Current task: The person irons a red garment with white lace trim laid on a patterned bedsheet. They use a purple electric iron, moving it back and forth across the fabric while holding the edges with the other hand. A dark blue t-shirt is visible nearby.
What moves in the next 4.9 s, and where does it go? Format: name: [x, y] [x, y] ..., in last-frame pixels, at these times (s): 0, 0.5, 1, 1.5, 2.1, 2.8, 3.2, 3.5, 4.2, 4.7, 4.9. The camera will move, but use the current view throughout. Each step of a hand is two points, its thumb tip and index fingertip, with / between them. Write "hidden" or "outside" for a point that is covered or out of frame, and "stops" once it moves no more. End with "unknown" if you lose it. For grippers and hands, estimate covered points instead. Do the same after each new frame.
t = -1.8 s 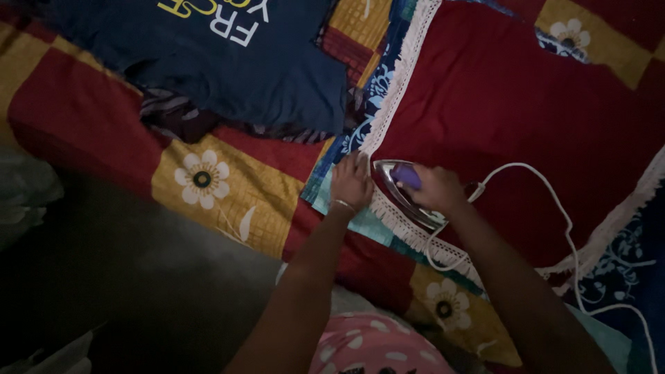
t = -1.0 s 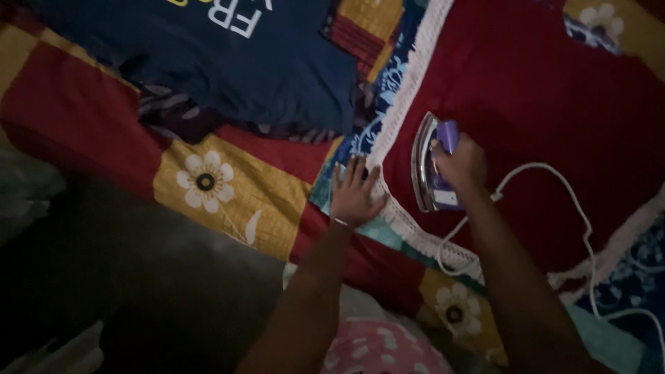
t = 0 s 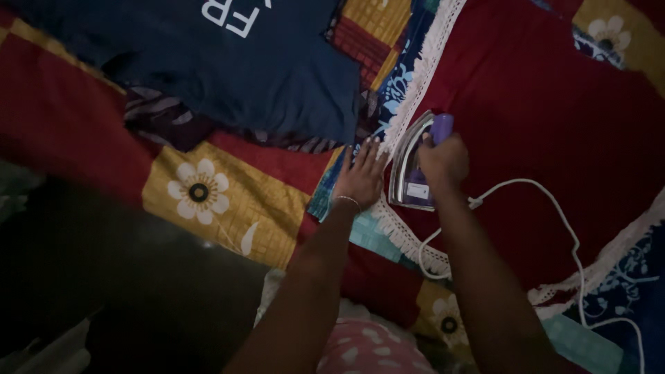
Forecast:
purple electric iron: [420, 163] [418, 156] [421, 168] [426, 183] [427, 194] [426, 177] [428, 167] [440, 135] [451, 120] [455, 114] [451, 114]
left hand: [381, 176]/[384, 149] [375, 153]/[388, 130] [375, 153]/[386, 131] [368, 151]/[385, 131] [368, 159]/[382, 139] [376, 169]/[371, 141] [376, 163]/[373, 136] [377, 159]/[374, 141] [395, 155]/[393, 135] [412, 121]/[407, 96] [411, 119]/[406, 93]
right hand: [425, 136]/[440, 144] [422, 128]/[435, 138] [416, 145]/[431, 148] [419, 173]/[435, 164] [412, 190]/[423, 173] [416, 164]/[432, 161] [419, 152]/[433, 150] [438, 112]/[453, 116] [459, 89]/[472, 97] [457, 87]/[472, 94] [447, 86]/[463, 91]

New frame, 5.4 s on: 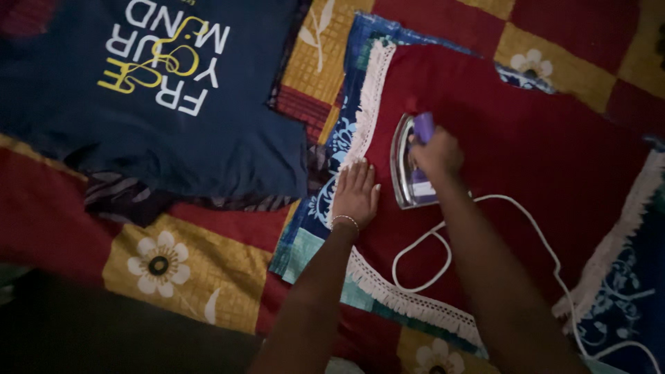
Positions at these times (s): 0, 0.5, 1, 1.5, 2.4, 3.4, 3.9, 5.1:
purple electric iron: [417, 162] [432, 174] [443, 215] [428, 254] [423, 243] [409, 236] [413, 250] [410, 234]
left hand: [377, 186]/[370, 165] [376, 186]/[368, 165] [376, 191]/[374, 168] [366, 213]/[367, 189] [367, 232]/[360, 209] [366, 246]/[360, 215] [365, 244]/[360, 215] [370, 242]/[361, 214]
right hand: [413, 138]/[430, 142] [432, 148]/[447, 152] [437, 192]/[456, 194] [416, 246]/[430, 237] [410, 231]/[424, 224] [396, 225]/[410, 215] [400, 239]/[412, 227] [398, 220]/[414, 215]

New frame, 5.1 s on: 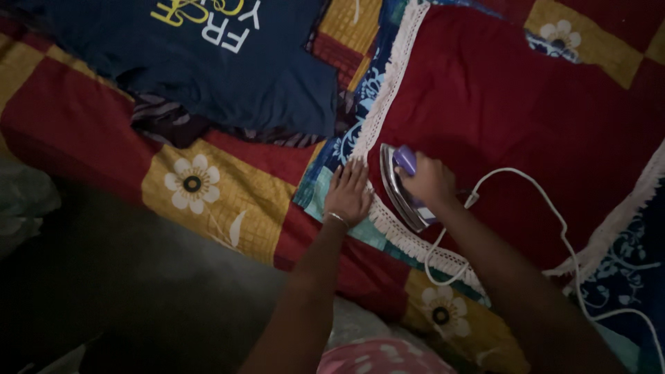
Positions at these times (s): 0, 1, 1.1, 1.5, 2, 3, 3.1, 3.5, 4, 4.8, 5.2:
purple electric iron: [408, 186] [406, 198] [407, 197] [406, 193] [401, 193] [449, 201] [452, 203] [478, 218] [466, 215] [468, 211] [482, 201]
left hand: [369, 191]/[365, 164] [366, 190]/[361, 164] [367, 190]/[361, 163] [368, 185]/[363, 159] [364, 184]/[360, 159] [404, 188]/[399, 160] [404, 188]/[400, 159] [406, 188]/[400, 158] [405, 186]/[401, 158] [409, 182]/[405, 156] [411, 183]/[411, 155]
right hand: [398, 171]/[415, 169] [396, 187]/[411, 183] [395, 182]/[410, 177] [394, 180]/[408, 171] [391, 181]/[408, 176] [453, 176]/[466, 186] [458, 182]/[472, 193] [491, 195]/[503, 208] [472, 190]/[484, 197] [477, 188]/[485, 204] [499, 178]/[506, 193]

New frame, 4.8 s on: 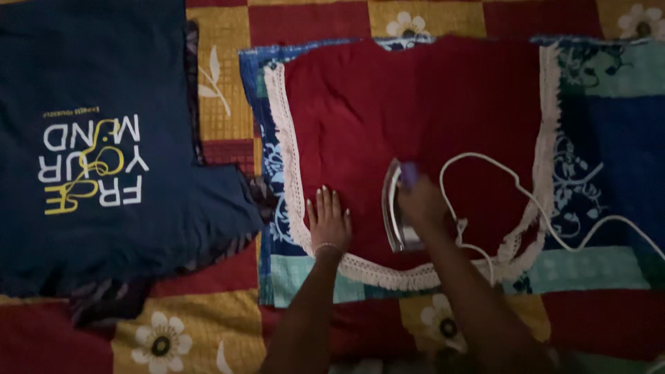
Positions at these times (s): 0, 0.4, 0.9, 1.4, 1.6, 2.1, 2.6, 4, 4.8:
purple electric iron: [405, 208] [410, 193] [420, 204] [429, 194] [429, 195] [396, 231] [447, 226] [483, 208] [493, 214]
left hand: [347, 211]/[332, 191] [348, 211]/[335, 189] [347, 209]/[334, 188] [347, 211]/[335, 188] [348, 207]/[336, 186] [347, 207]/[332, 187] [352, 213]/[328, 195] [369, 210]/[354, 187] [437, 230]/[430, 201]
right hand: [399, 185]/[415, 193] [409, 168]/[424, 176] [421, 180]/[435, 190] [424, 175]/[437, 178] [422, 174]/[439, 177] [388, 224]/[391, 208] [437, 223]/[440, 206] [478, 183]/[492, 189] [491, 195]/[507, 198]

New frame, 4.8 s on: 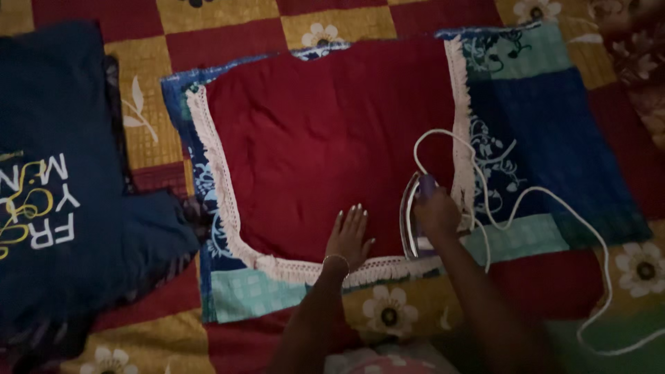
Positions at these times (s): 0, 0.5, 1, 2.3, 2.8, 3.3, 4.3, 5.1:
purple electric iron: [422, 217] [410, 190] [400, 144] [366, 122] [374, 108] [357, 104] [383, 115] [397, 86]
left hand: [373, 239]/[365, 212] [369, 230]/[358, 207] [366, 207]/[354, 185] [337, 158]/[318, 140] [334, 149]/[324, 130] [335, 146]/[322, 127] stops
right hand: [417, 198]/[433, 200] [400, 175]/[411, 176] [390, 120]/[405, 122] [358, 100]/[373, 102] [367, 83]/[382, 85] [347, 83]/[363, 81] [376, 91]/[393, 95] [390, 61]/[407, 63]

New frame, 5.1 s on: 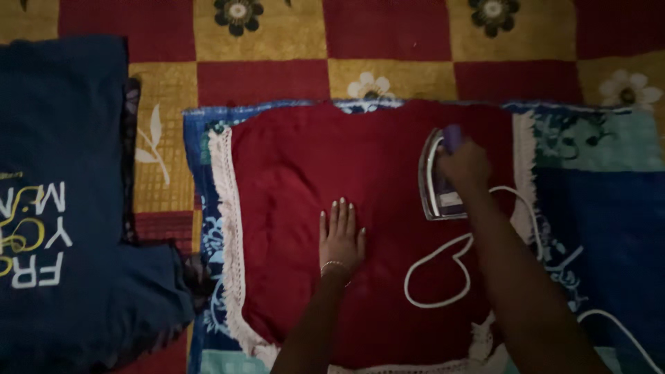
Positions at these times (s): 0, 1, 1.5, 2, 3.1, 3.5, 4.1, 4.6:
purple electric iron: [444, 177] [459, 199] [482, 168] [476, 150] [494, 162] [497, 155] [498, 185] [503, 222]
left hand: [362, 230]/[348, 204] [406, 197]/[388, 179] [414, 191]/[399, 164] [427, 174]/[411, 147] [426, 174]/[413, 148] [429, 174]/[416, 150] [431, 202]/[421, 175] [434, 226]/[422, 195]
right hand: [439, 149]/[458, 152] [454, 173]/[470, 177] [484, 140]/[504, 144] [469, 129]/[484, 130] [496, 134]/[514, 139] [498, 128]/[519, 133] [497, 156]/[515, 162] [500, 195]/[516, 197]

